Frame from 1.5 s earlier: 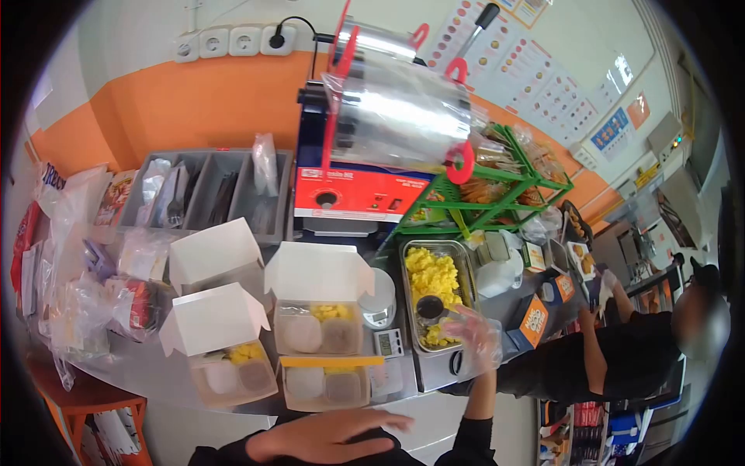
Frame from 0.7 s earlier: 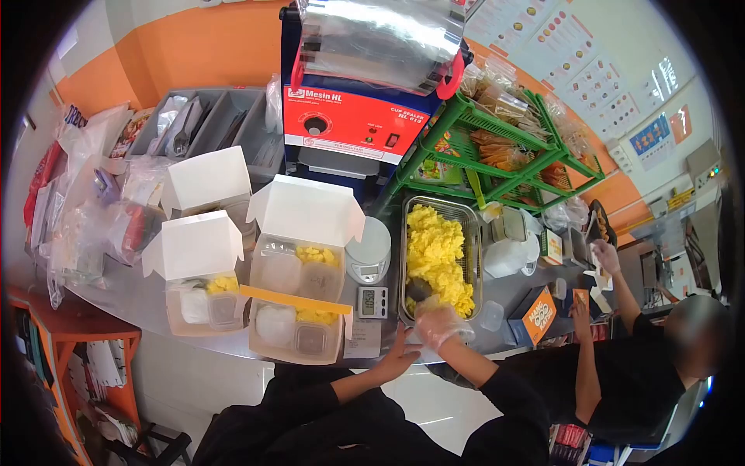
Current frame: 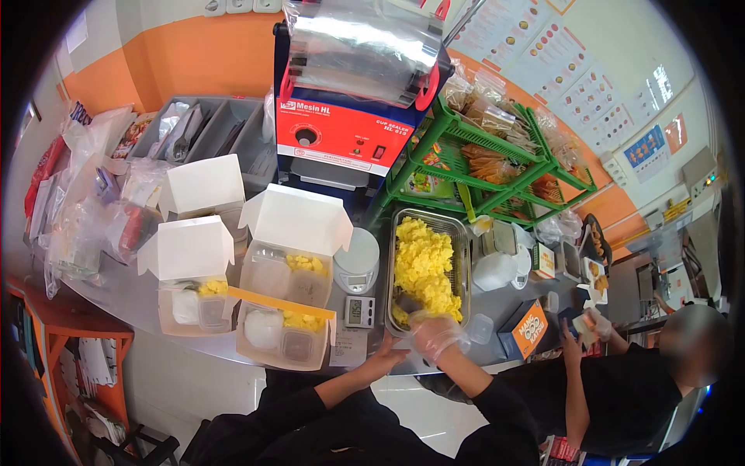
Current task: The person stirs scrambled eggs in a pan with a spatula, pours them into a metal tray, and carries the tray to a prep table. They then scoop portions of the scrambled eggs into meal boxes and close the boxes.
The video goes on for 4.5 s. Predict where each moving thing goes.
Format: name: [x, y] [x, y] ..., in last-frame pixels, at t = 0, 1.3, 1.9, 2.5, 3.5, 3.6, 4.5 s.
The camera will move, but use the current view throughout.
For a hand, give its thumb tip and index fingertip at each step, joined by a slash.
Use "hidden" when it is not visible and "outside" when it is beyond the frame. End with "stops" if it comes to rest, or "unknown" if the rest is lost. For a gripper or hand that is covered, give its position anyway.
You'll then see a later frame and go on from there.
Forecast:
black measuring scoop: [409, 304] [406, 318] [410, 303] [418, 293] [218, 200] [218, 202] [232, 213]
white and yellow meal box: [205, 199] [205, 199] [205, 199] [205, 199] [223, 220] stops
left hand: [403, 356]/[387, 325] [402, 358]/[378, 325] [404, 362]/[384, 330] [158, 241]/[160, 223] [219, 266]/[221, 229] [222, 261]/[221, 235] [207, 254]/[208, 253]
right hand: [415, 334]/[419, 329] [414, 340]/[418, 338] [428, 319]/[418, 321] [439, 312]/[433, 320] [211, 196]/[208, 209] [210, 196]/[207, 209] [221, 190]/[230, 193]

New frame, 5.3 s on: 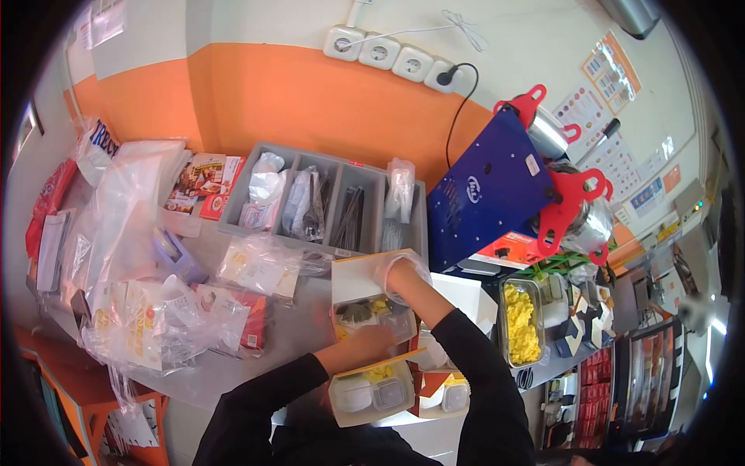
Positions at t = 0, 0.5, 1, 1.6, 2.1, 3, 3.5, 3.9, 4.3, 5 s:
black measuring scoop: [392, 297] [444, 312] [514, 347] stops
black pen: hidden hidden hidden [557, 319] [569, 328] [589, 345] [503, 390] [501, 392] stops
left hand: [388, 357]/[386, 347] [391, 340]/[393, 331] [490, 455]/[496, 438] [506, 432]/[501, 422] [490, 430]/[486, 422] [496, 416]/[499, 400] [488, 417]/[492, 398] [486, 417]/[487, 402] stops
right hand: [385, 275]/[389, 273] [478, 308]/[475, 305] [528, 358]/[529, 356] [556, 343]/[554, 344] [541, 316]/[542, 316] [579, 343]/[576, 342] [496, 387]/[494, 389] [496, 386]/[495, 389] [491, 387]/[490, 388] [491, 390]/[491, 392]

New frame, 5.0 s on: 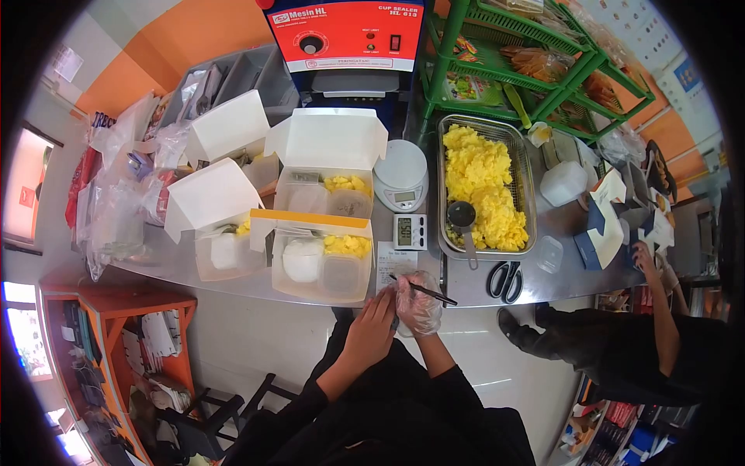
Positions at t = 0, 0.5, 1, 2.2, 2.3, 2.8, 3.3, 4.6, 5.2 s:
black pen: [425, 290] [427, 292] [425, 295] [417, 283] [414, 283] [417, 237] hidden hidden hidden
small dark green packet: hidden hidden hidden hidden hidden hidden [195, 146] [177, 124] [489, 39]
right hand: [403, 280]/[405, 283] [405, 282]/[406, 284] [407, 283]/[406, 286] [394, 273]/[394, 275] [393, 272]/[393, 274] [404, 247]/[412, 253] [387, 225]/[389, 222] [197, 127]/[197, 121] [513, 57]/[516, 59]

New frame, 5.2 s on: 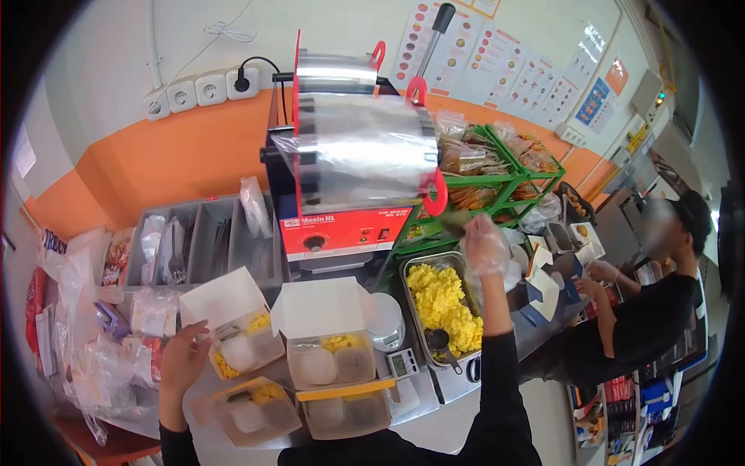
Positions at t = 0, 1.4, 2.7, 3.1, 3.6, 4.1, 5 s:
left hand: [206, 344]/[203, 325] [309, 421]/[308, 404] [324, 440]/[325, 423] [312, 422]/[301, 409] [311, 429]/[306, 413] [318, 432]/[315, 414] [322, 429]/[316, 413]
right hand: [471, 228]/[472, 228] [393, 381]/[386, 369] [398, 395]/[380, 385] [391, 385]/[384, 377] [401, 435]/[399, 422] [388, 453]/[388, 441] [384, 394]/[365, 383]

